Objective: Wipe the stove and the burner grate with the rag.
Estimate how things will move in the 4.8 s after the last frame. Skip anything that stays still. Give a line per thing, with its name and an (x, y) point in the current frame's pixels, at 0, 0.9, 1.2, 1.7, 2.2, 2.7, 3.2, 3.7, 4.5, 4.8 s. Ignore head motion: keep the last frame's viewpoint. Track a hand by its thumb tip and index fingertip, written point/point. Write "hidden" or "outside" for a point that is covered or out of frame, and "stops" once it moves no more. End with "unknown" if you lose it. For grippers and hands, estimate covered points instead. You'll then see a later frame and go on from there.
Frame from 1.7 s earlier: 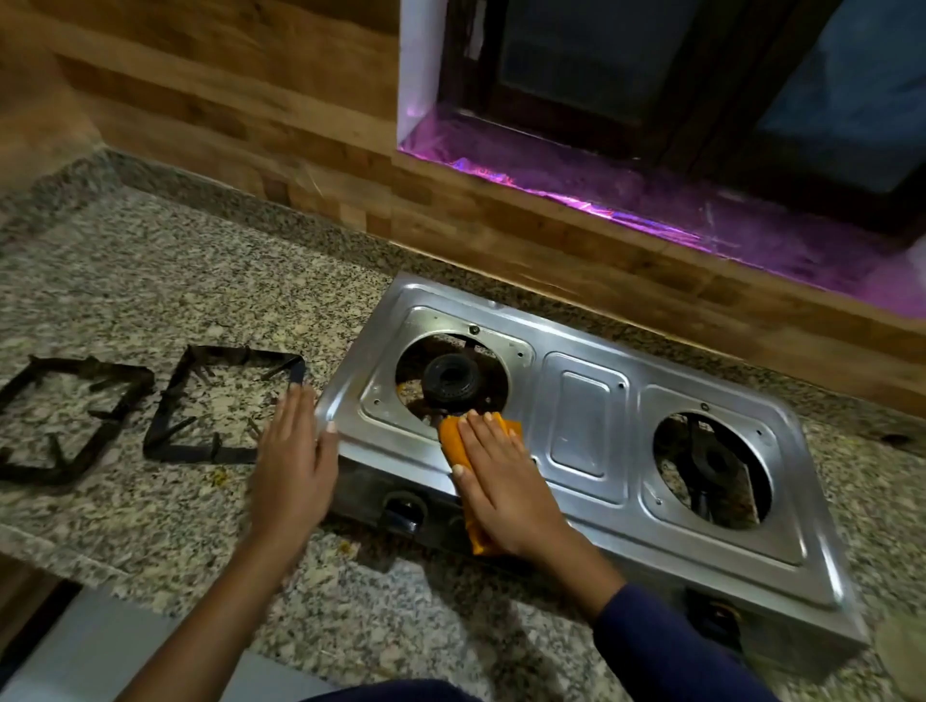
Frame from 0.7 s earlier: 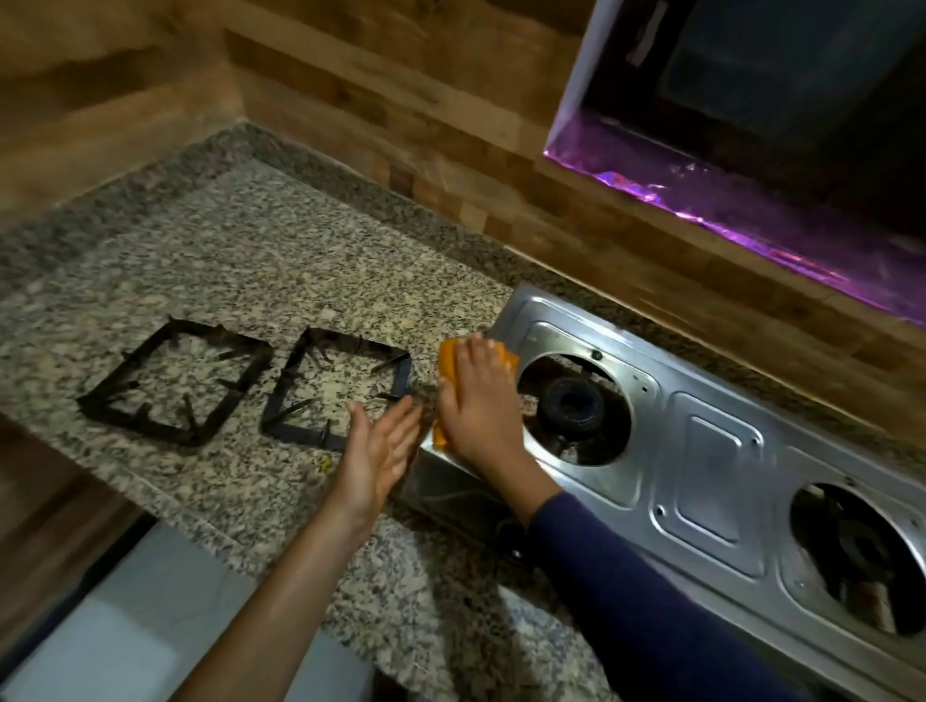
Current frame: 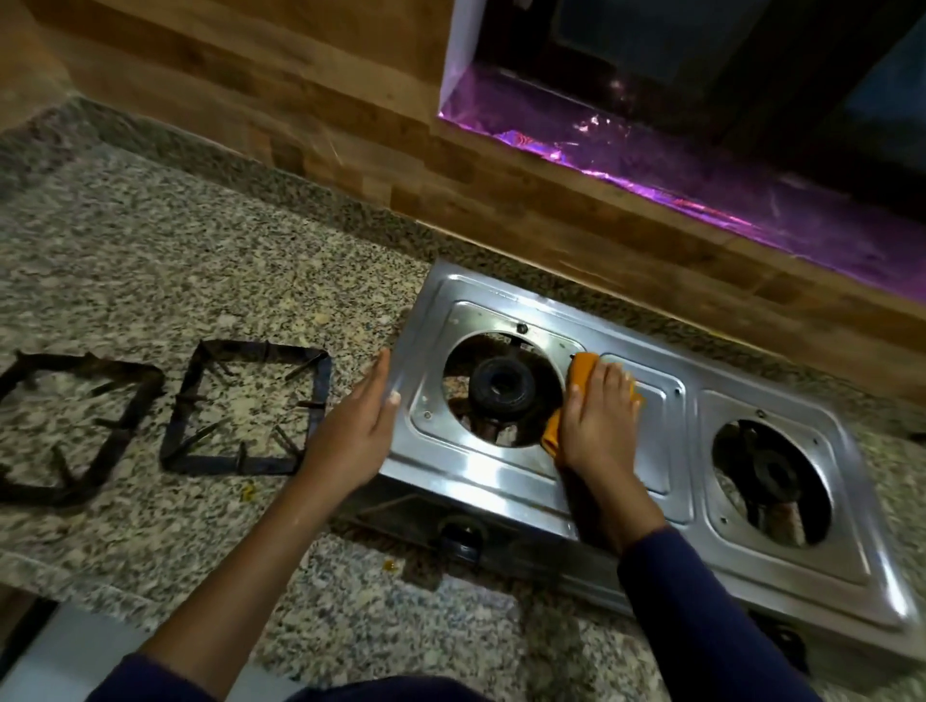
orange rag: (582, 394) (387, 361) (411, 467) (378, 426) (507, 499) (515, 470) (340, 423) (235, 444) (214, 419) (178, 466)
black square burner grate: (249, 408) (249, 408) (249, 408) (249, 408) (249, 408) (249, 408) (249, 408) (250, 410) (260, 399) (219, 358)
left hand: (400, 392)/(386, 342) (369, 385)/(369, 347) (320, 389)/(355, 368) (265, 446)/(327, 417) (320, 475)/(366, 439) (323, 478)/(365, 450) (211, 411)/(300, 429) (185, 394)/(174, 387) (186, 346)/(210, 374) (120, 312)/(156, 336)
right hand: (578, 386)/(601, 364) (378, 364)/(388, 322) (406, 489)/(399, 431) (359, 440)/(380, 381) (506, 511)/(509, 479) (495, 483)/(510, 445) (313, 447)/(324, 431) (226, 467)/(241, 429) (223, 457)/(224, 400) (202, 514)/(181, 444)

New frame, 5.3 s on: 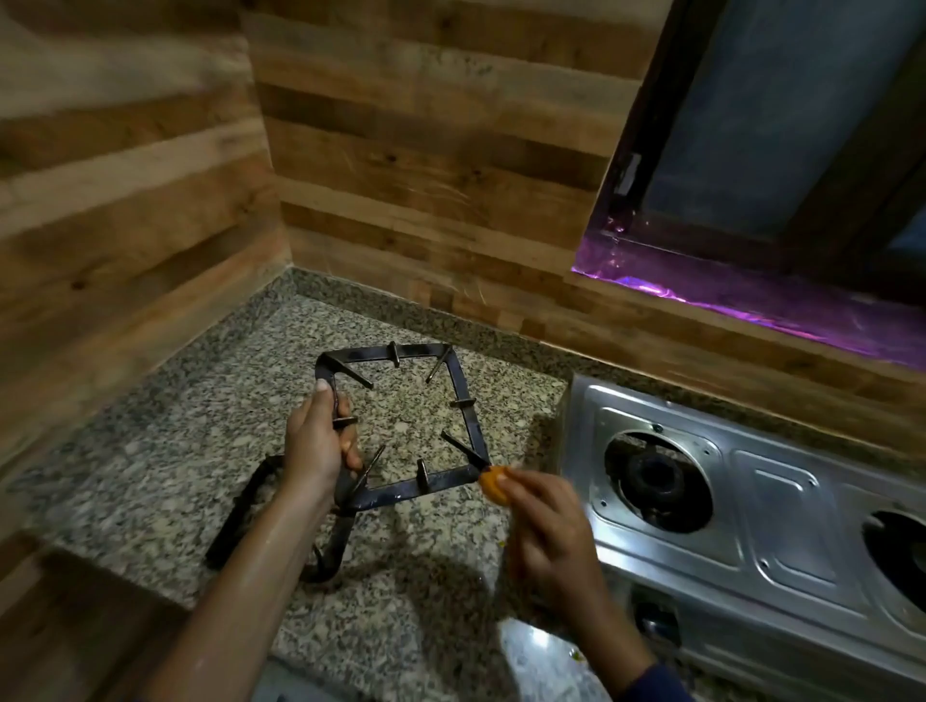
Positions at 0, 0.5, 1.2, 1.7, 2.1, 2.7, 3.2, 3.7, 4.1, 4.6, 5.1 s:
orange rag: (498, 488) (535, 420) (450, 432) (442, 471) (513, 452) (470, 314) (407, 451) (586, 455) outside outside outside
black square burner grate: (402, 424) (413, 419) (426, 445) (413, 429) (447, 432) (438, 400) (398, 341) (512, 388) (720, 497) outside outside
left hand: (321, 379)/(345, 413) (335, 365)/(356, 410) (365, 396)/(377, 435) (346, 380)/(364, 418) (353, 391)/(383, 428) (370, 350)/(370, 412) (297, 334)/(343, 359) (424, 343)/(456, 379) (630, 421)/(654, 468) outside outside
right hand: (524, 510)/(503, 466) (545, 396)/(548, 362) (465, 385)/(464, 365) (466, 436)/(446, 421) (487, 400)/(491, 416) (431, 327)/(461, 293) (414, 483)/(397, 453) (584, 479)/(578, 445) outside outside outside

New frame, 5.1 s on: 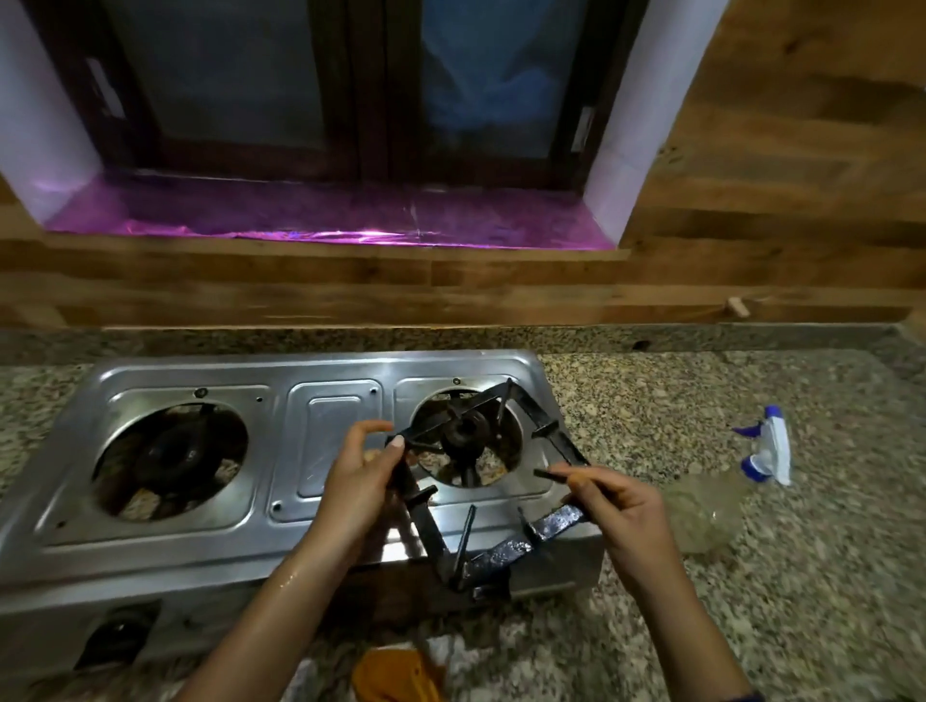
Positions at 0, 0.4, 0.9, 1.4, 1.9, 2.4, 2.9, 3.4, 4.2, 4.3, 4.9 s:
orange rag: (396, 677) (396, 677) (396, 677) (396, 677) (396, 677) outside outside outside outside outside outside
black square burner grate: (489, 483) (496, 464) (482, 440) (470, 436) stops
left hand: (399, 439)/(392, 422) (426, 461)/(417, 461) (445, 478)/(434, 482) (435, 481)/(421, 484) (410, 484)/(396, 466) (331, 586)/(332, 575) outside outside outside outside outside
right hand: (572, 483)/(558, 472) (563, 423)/(552, 427) (514, 391)/(512, 386) (500, 389)/(498, 385) (490, 437)/(483, 423) outside/(390, 677) outside outside outside outside outside

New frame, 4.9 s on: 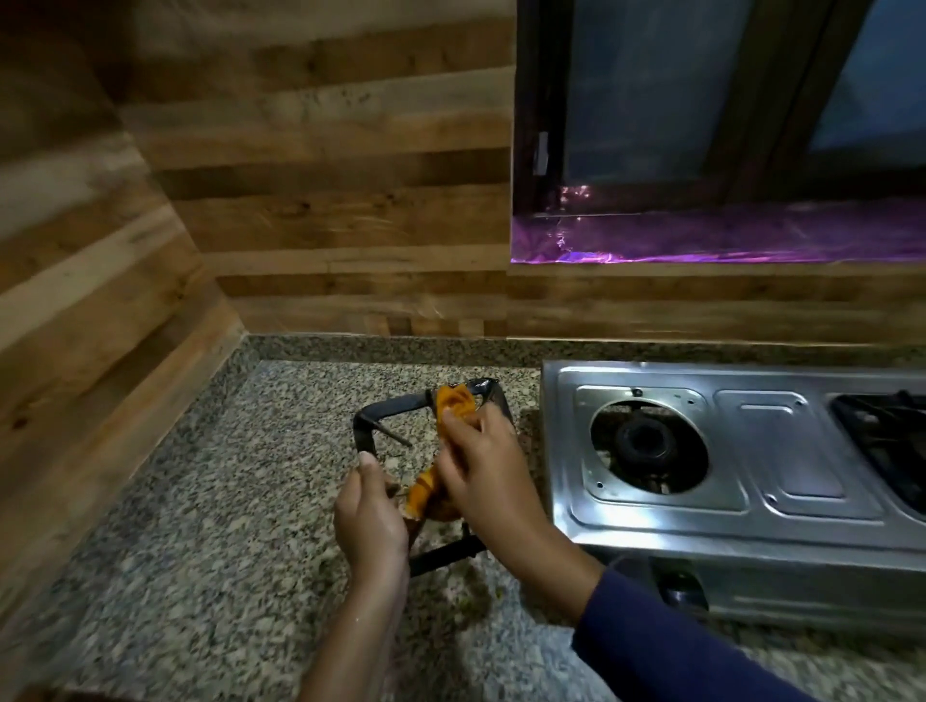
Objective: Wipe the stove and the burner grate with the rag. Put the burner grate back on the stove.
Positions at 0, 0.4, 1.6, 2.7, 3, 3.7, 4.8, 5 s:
orange rag: (441, 449) (438, 375) (533, 360) (606, 621) outside stops
black square burner grate: (434, 475) (474, 464) (451, 412) (462, 401) (578, 478) (673, 459) (630, 446) (629, 445)
left hand: (364, 452)/(396, 473) (406, 420)/(437, 449) (372, 373)/(388, 431) (379, 390)/(408, 421) (504, 445)/(526, 483) (625, 453)/(616, 432) (619, 471)/(609, 472) (620, 470)/(609, 471)
right hand: (439, 442)/(434, 418) (456, 402)/(435, 364) (485, 320)/(498, 323) (606, 637)/(605, 627) (696, 594)/(694, 560) (812, 449)/(798, 435) (691, 402)/(687, 394) (689, 404)/(684, 396)

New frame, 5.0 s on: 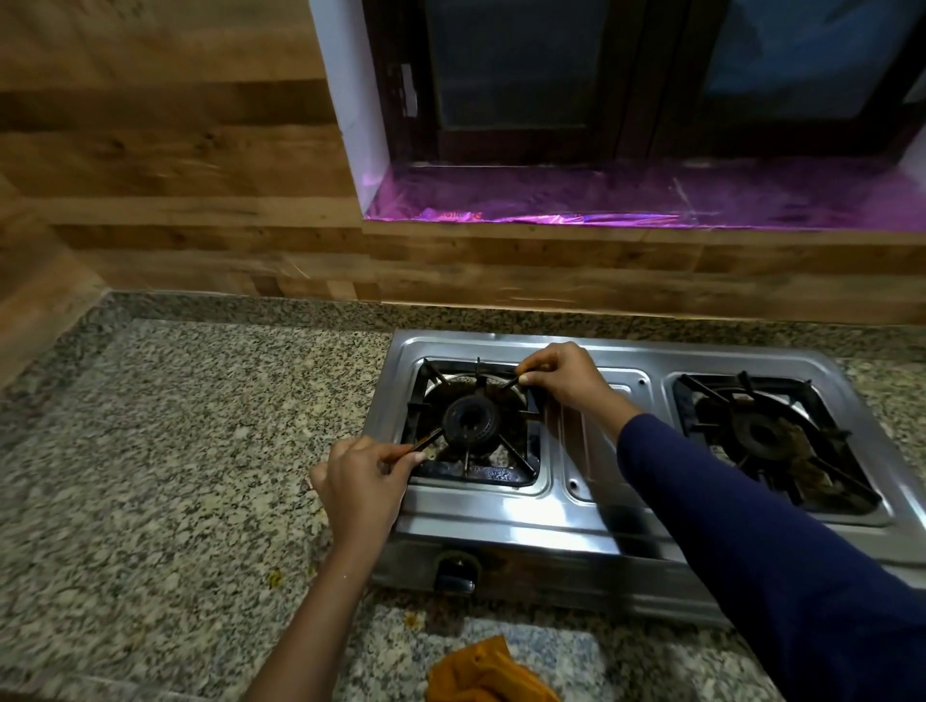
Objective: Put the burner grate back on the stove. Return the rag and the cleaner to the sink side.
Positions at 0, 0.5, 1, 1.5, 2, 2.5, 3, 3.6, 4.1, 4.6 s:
orange rag: (489, 674) (489, 674) (468, 678) outside outside outside outside outside hidden outside
left hand: (420, 455)/(409, 455) (401, 482)/(393, 461) (376, 607)/(375, 586) (477, 694)/outside outside outside outside outside unknown
right hand: (523, 383)/(520, 374) (536, 421)/(523, 398) outside/(459, 673) outside/(522, 680) outside outside outside outside unknown

